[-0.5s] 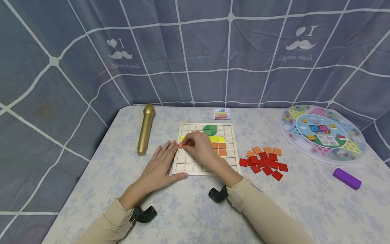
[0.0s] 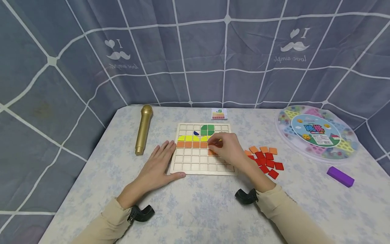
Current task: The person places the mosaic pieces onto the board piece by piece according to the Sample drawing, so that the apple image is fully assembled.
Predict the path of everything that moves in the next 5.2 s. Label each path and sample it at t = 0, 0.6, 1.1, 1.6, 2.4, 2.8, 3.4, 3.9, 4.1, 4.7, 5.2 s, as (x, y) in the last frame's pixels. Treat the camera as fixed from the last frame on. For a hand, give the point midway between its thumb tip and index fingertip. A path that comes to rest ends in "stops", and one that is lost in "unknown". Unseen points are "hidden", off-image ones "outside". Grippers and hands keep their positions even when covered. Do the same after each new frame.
orange square tile: (254, 149) (254, 149) (255, 148) (241, 146) (203, 150) stops
right hand: (207, 146) (246, 145) (251, 147) (237, 144) (197, 151) (198, 154) (221, 148) (250, 146) (259, 145) (268, 153) (264, 148)

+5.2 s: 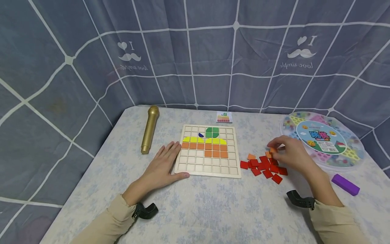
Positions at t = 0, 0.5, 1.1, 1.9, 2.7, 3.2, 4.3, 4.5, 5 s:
orange square tile: (273, 150) (247, 147) (213, 147) (201, 152) stops
orange square tile: (252, 157) (252, 157) (252, 157) (252, 157) (251, 157) (251, 157) (252, 158) (251, 155) (243, 151)
right hand: (268, 152) (244, 148) (210, 149) (196, 156) (216, 153) (245, 150) (247, 157) (248, 156) (239, 151)

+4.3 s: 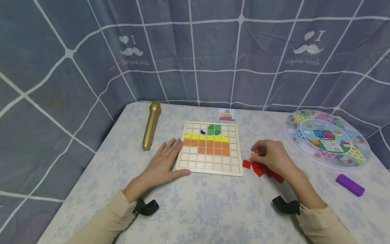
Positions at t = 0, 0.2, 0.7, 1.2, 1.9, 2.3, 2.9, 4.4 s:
orange square tile: (254, 156) (253, 154) (245, 149) (212, 145) (199, 149) (193, 150) stops
right hand: (249, 155) (250, 154) (241, 149) (209, 146) (195, 149) (191, 151) (207, 149) (270, 152)

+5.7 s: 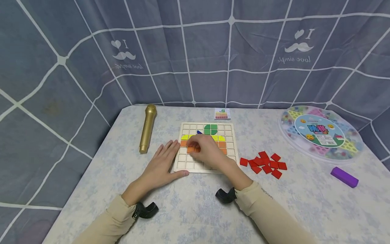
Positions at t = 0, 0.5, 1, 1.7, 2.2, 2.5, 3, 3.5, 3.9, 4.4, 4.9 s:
wooden mosaic grid board: (206, 147) (206, 147) (206, 147) (206, 147) (206, 147) (206, 147) (206, 147) (216, 147) (225, 146) stops
orange square tile: (191, 146) (183, 149) (203, 146) stops
red square tile: (244, 162) (244, 162) (244, 162) (244, 162) (244, 161) (244, 160) (240, 158) (234, 158) (241, 157) stops
right hand: (187, 150) (179, 153) (196, 154) (238, 157) (240, 162) (240, 161) (235, 160) (231, 160) (238, 159) (243, 158) (261, 156)

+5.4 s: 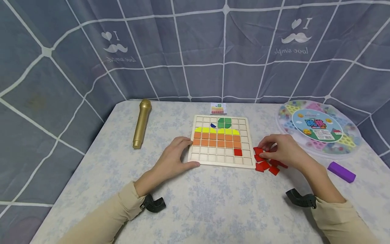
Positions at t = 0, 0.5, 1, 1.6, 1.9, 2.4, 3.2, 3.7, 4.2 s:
red square tile: (258, 150) (255, 149) (238, 150) (230, 151) stops
red square tile: hidden hidden hidden hidden hidden (258, 150) (255, 146) (237, 148) (229, 149)
right hand: (257, 154) (254, 151) (236, 152) (229, 153) (238, 149) (255, 150) (253, 148) (235, 148) (228, 150)

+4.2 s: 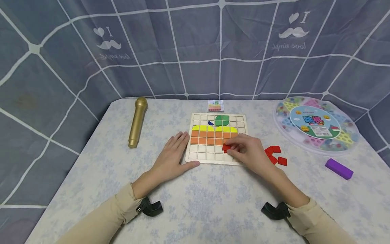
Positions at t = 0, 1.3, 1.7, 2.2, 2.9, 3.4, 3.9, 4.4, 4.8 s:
red square tile: (226, 147) (218, 149) stops
red square tile: hidden hidden hidden (257, 156) (248, 148) (218, 144) (210, 147) stops
right hand: (225, 149) (219, 153) (238, 146) (254, 156) (247, 149) (216, 145) (205, 147) (206, 149) (207, 151)

